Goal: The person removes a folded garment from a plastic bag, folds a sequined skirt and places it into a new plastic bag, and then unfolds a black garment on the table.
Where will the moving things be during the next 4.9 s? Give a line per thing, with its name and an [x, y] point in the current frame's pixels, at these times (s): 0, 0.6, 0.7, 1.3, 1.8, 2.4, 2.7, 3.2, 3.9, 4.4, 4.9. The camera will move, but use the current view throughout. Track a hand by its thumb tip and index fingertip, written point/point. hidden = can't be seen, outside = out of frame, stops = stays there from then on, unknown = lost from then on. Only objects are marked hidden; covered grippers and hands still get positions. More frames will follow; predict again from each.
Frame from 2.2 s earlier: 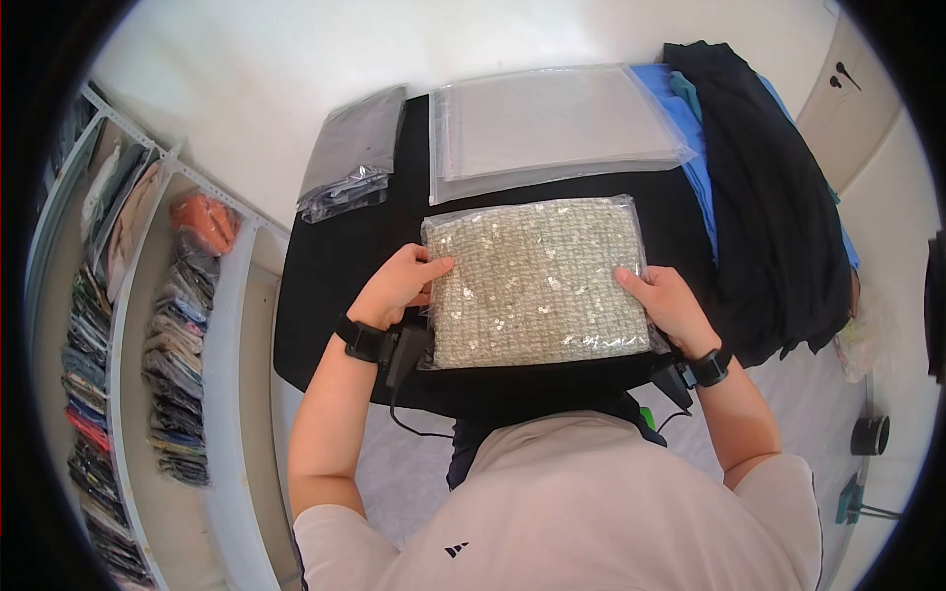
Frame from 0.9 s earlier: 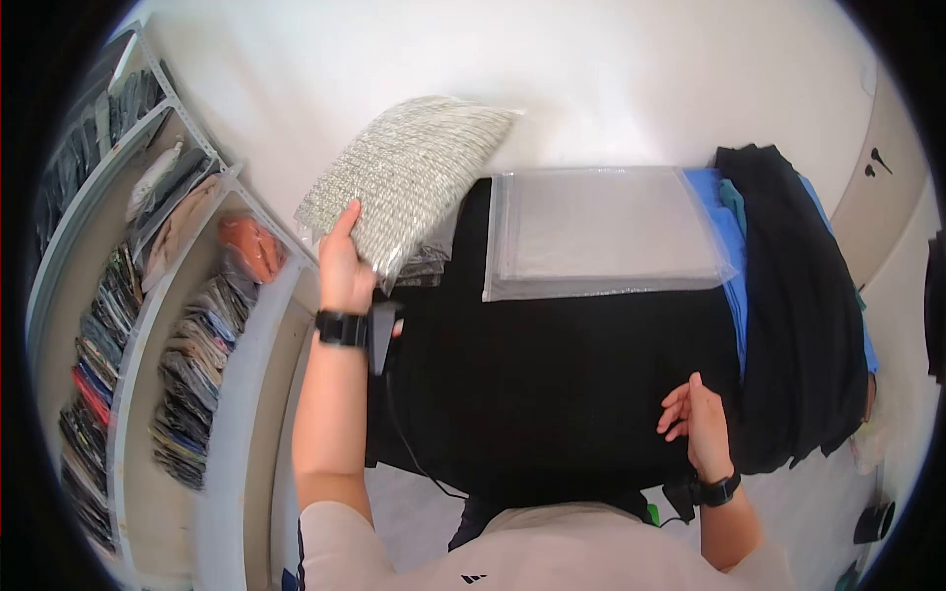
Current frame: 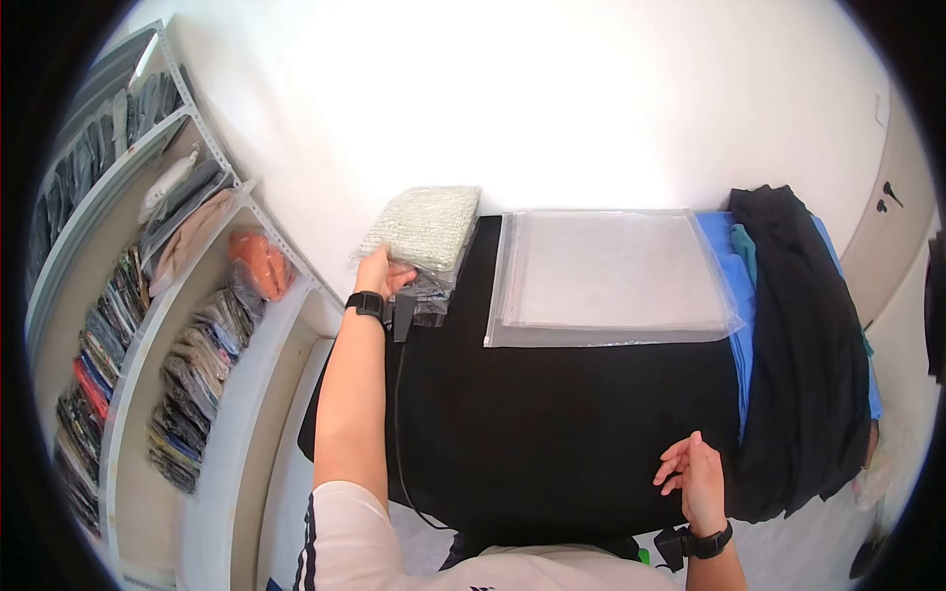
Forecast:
black long-sleeved garment: [800, 352] [800, 352] [800, 352] [798, 370] [828, 359] [761, 421] [719, 434] [696, 413] [659, 409] [535, 389] [698, 311]
left hand: [380, 234]/[399, 253] [524, 302]/[516, 329] [530, 323]/[524, 344] [537, 339]/[534, 355] [547, 343]/[545, 359] [618, 448]/[617, 440] [635, 472]/[653, 448] [571, 451]/[594, 392] unknown
right hand: [700, 432]/[668, 459] [686, 451]/[670, 462] [717, 443]/[705, 446] [786, 307]/[801, 299] [904, 232]/[892, 222] [623, 519]/[616, 499] [777, 365]/[780, 328] [930, 280]/[927, 265] unknown

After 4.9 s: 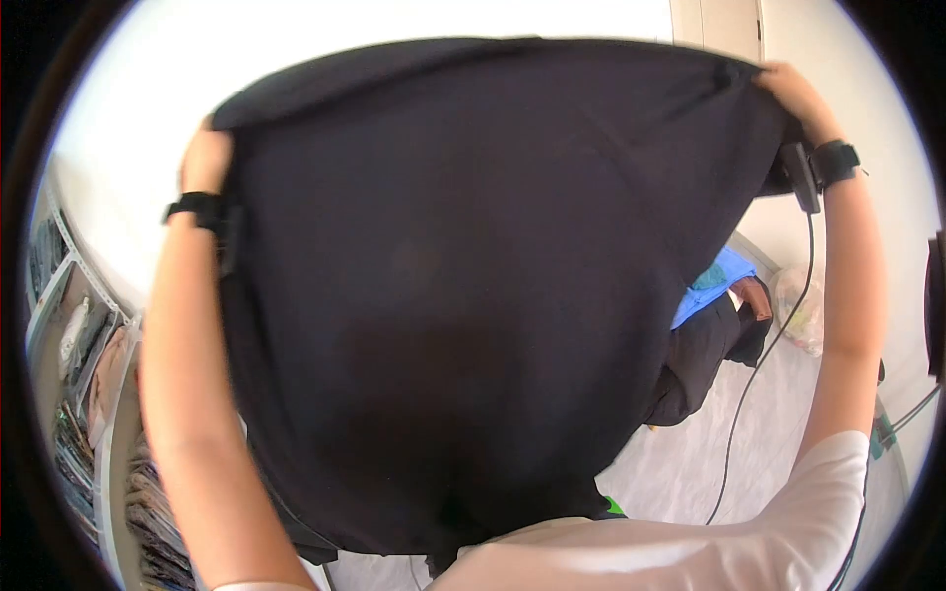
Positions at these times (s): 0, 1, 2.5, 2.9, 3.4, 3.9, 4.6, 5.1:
black long-sleeved garment: [473, 273] [486, 392] [447, 381] [476, 392] [474, 387] [477, 376] [446, 397] [446, 406]
left hand: [213, 131]/[214, 117] [305, 386]/[305, 377] [280, 298]/[273, 306] [285, 311]/[276, 320] [282, 317]/[274, 325] [278, 310]/[270, 321] [313, 477]/[303, 464] [274, 454]/[269, 459]
right hand: [753, 77]/[749, 77] [589, 200]/[583, 187] [451, 189]/[451, 191] [511, 233]/[515, 228] [558, 214]/[560, 210] [544, 204]/[545, 183] [682, 334]/[678, 330] [671, 347]/[670, 339]

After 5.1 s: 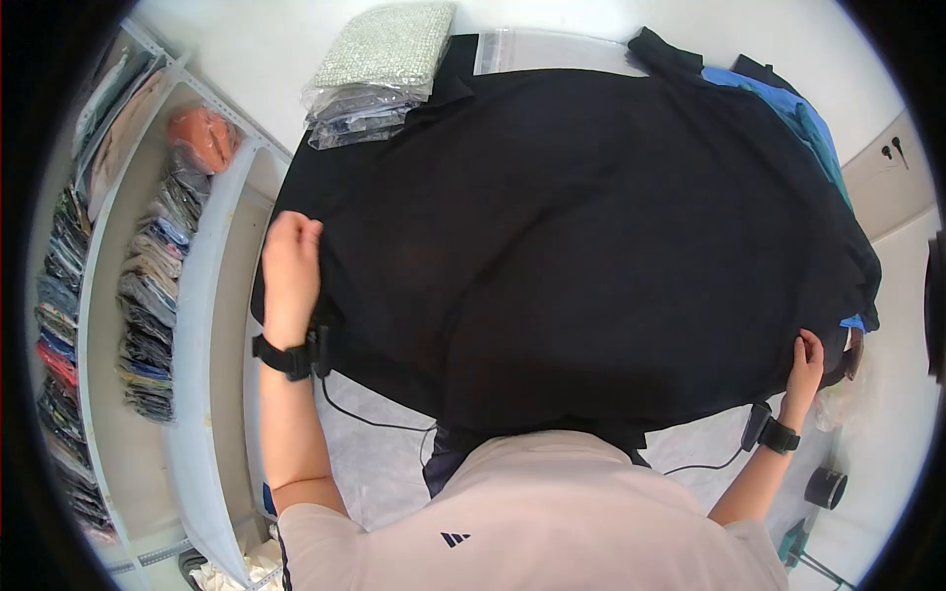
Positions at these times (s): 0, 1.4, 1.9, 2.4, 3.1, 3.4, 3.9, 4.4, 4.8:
stack of bagged gray garments: [359, 118] [359, 118] [332, 111] [350, 115] [330, 117] stops
black long-sleeved garment: [584, 244] [630, 222] [630, 222] [614, 216] [611, 223] [607, 225] [587, 277] [607, 282] [568, 321]
left hand: [321, 227]/[310, 231] [415, 107]/[405, 130] [382, 64]/[366, 89] [344, 71]/[341, 89] [405, 84]/[402, 73] [374, 106]/[382, 90] [332, 341]/[339, 340] [410, 366]/[422, 355] [333, 407]/[323, 372]
right hand: [801, 339]/[802, 330] [799, 342]/[806, 331] [798, 343]/[807, 332] [799, 341]/[805, 331] [799, 341]/[806, 331] [798, 340]/[805, 329] [783, 366]/[792, 350] [522, 436]/[488, 412] [511, 451]/[504, 454]

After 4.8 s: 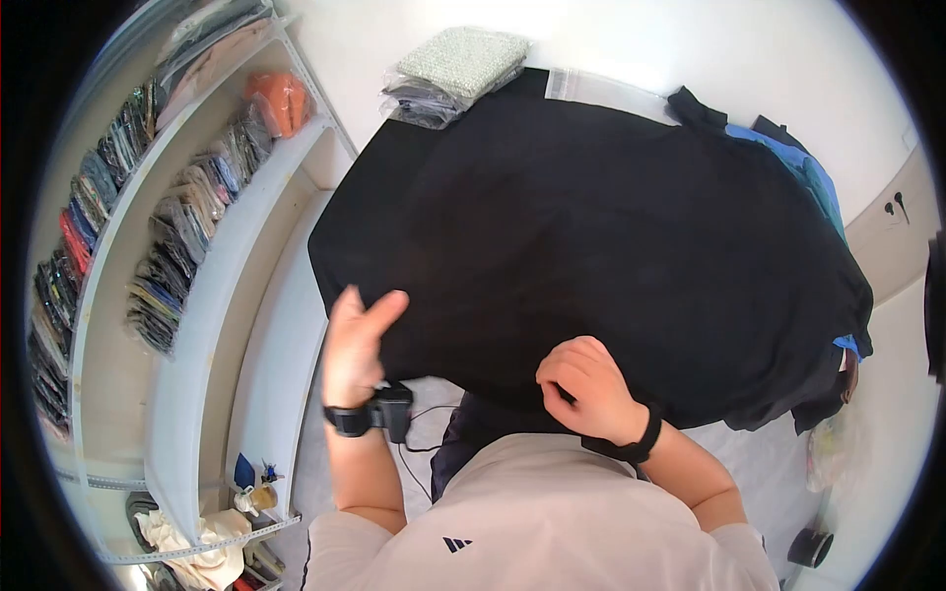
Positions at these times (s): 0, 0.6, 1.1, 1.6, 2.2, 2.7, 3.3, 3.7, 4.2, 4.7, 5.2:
black long-sleeved garment: [613, 259] [619, 271] [678, 297] [691, 316] [698, 307] [614, 293] [611, 286] [614, 288] [619, 277] [609, 277] [602, 283]
left hand: [402, 295]/[395, 272] [407, 362]/[403, 353] [406, 360]/[419, 351] [358, 351]/[370, 339] [401, 376]/[404, 374] [357, 361]/[377, 355] [391, 404]/[392, 390] [405, 399]/[403, 400] [407, 213]/[386, 207] [395, 211]/[380, 189] [389, 358]/[405, 366]
right hand: [550, 378]/[546, 375] [755, 385]/[751, 382] [801, 409]/[798, 406] [824, 420]/[815, 400] [761, 441]/[756, 419] [763, 459]/[763, 436] [776, 459]/[774, 438] [786, 458]/[786, 436] [777, 452]/[777, 432] [771, 448]/[769, 431] [770, 443]/[764, 431]

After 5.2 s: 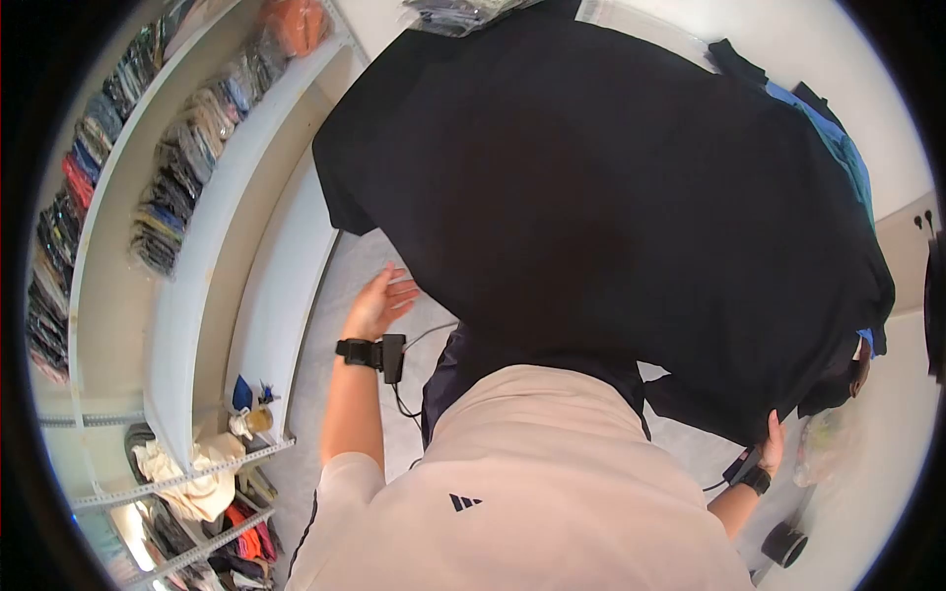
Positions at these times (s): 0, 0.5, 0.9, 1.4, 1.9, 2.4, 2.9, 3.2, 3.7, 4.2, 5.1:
black long-sleeved garment: [621, 214] [616, 210] [714, 240] [702, 204] [670, 148] [715, 180] [732, 186] [742, 176] [759, 180] [747, 182] [653, 144]
left hand: [388, 261]/[405, 273] [413, 306]/[421, 300] [305, 273]/[329, 252] [330, 206]/[347, 202] [430, 66]/[437, 73] [437, 76]/[453, 77] [439, 79]/[452, 77] [444, 79]/[453, 76] [421, 177]/[471, 130] [424, 186]/[463, 134] [363, 154]/[404, 123]
right hand: [774, 413]/[769, 399] [779, 418]/[776, 405] [801, 420]/[803, 393] [839, 373]/[832, 354] [827, 229]/[820, 223] [808, 332]/[808, 328] [797, 328]/[792, 326] [893, 171]/[878, 152] [856, 327]/[850, 325] [840, 323]/[839, 334] [836, 332]/[836, 338]

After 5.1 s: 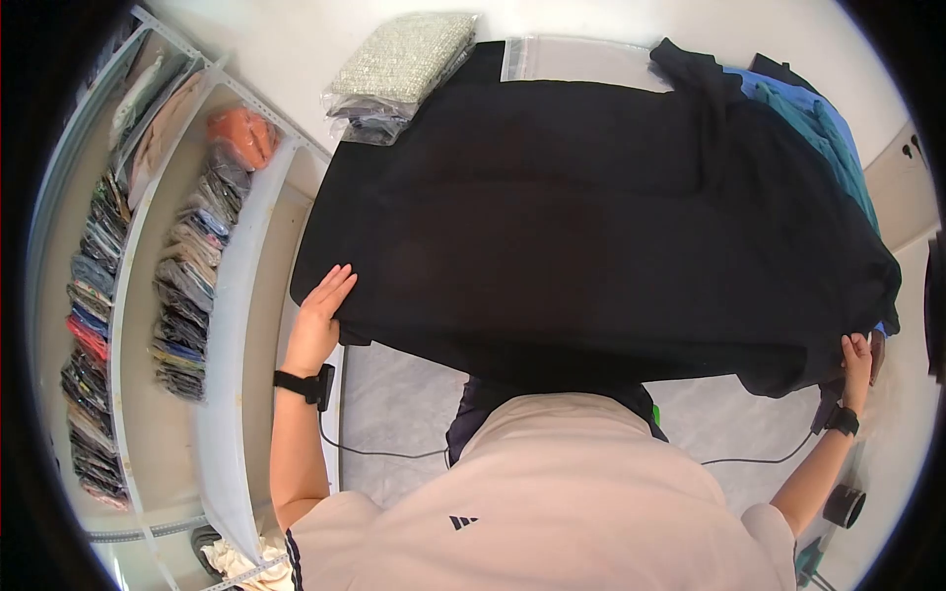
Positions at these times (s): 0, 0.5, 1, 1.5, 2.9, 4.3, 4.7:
black long-sleeved garment: [606, 229] [668, 229] [727, 230] [746, 232] [768, 259] [679, 246] [669, 239]
left hand: [332, 317]/[357, 279] [494, 77]/[531, 51] [738, 128]/[736, 119] [641, 103]/[633, 103] [495, 49]/[524, 39] [436, 267]/[457, 246] [443, 309]/[468, 290]

